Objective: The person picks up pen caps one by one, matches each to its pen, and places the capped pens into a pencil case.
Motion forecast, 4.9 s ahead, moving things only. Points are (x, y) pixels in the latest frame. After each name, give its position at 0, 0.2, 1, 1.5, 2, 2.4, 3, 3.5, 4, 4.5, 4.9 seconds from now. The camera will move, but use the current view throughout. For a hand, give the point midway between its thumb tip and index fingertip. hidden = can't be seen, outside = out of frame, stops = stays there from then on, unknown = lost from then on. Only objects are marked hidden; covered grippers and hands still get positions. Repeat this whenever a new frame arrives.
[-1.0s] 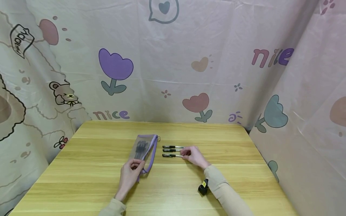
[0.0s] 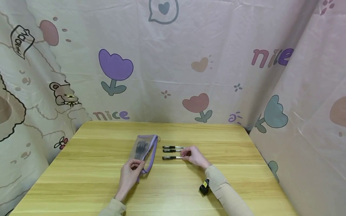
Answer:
black-capped clear pen: (177, 158) (177, 158) (177, 158) (177, 157) (177, 156) (177, 155) (179, 155) (180, 154) (179, 154) (174, 154) (170, 154)
right hand: (178, 159) (178, 159) (178, 159) (178, 159) (178, 159) (178, 158) (177, 158) (177, 158) (175, 158) (170, 157) (166, 156)

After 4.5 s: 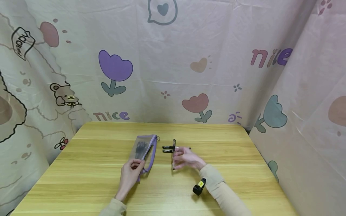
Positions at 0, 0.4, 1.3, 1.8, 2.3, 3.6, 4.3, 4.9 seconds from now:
black-capped clear pen: (174, 154) (169, 154) (155, 154) (150, 153) (148, 154) hidden hidden hidden
right hand: (170, 157) (166, 156) (151, 154) (146, 155) (143, 154) (160, 156) (181, 153) (180, 153)

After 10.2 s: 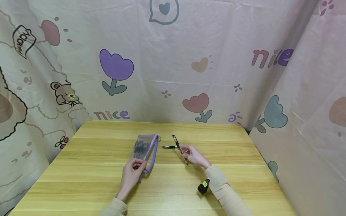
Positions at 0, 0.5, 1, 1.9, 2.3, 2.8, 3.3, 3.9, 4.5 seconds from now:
black-capped clear pen: (180, 150) (178, 151) (170, 153) (155, 153) (151, 153) (148, 153) hidden hidden hidden
right hand: (178, 154) (174, 156) (166, 157) (150, 156) (146, 155) (143, 157) (147, 155) (171, 150) (179, 150)

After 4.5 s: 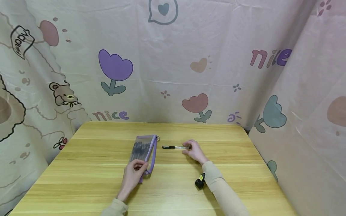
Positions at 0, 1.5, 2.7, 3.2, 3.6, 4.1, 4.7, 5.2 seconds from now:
black-capped clear pen: (176, 148) (176, 150) (176, 153) (175, 153) (174, 150) (175, 148) (172, 147) (170, 150)
right hand: (179, 150) (178, 151) (179, 155) (178, 155) (177, 155) (175, 155) (170, 154) (166, 155)

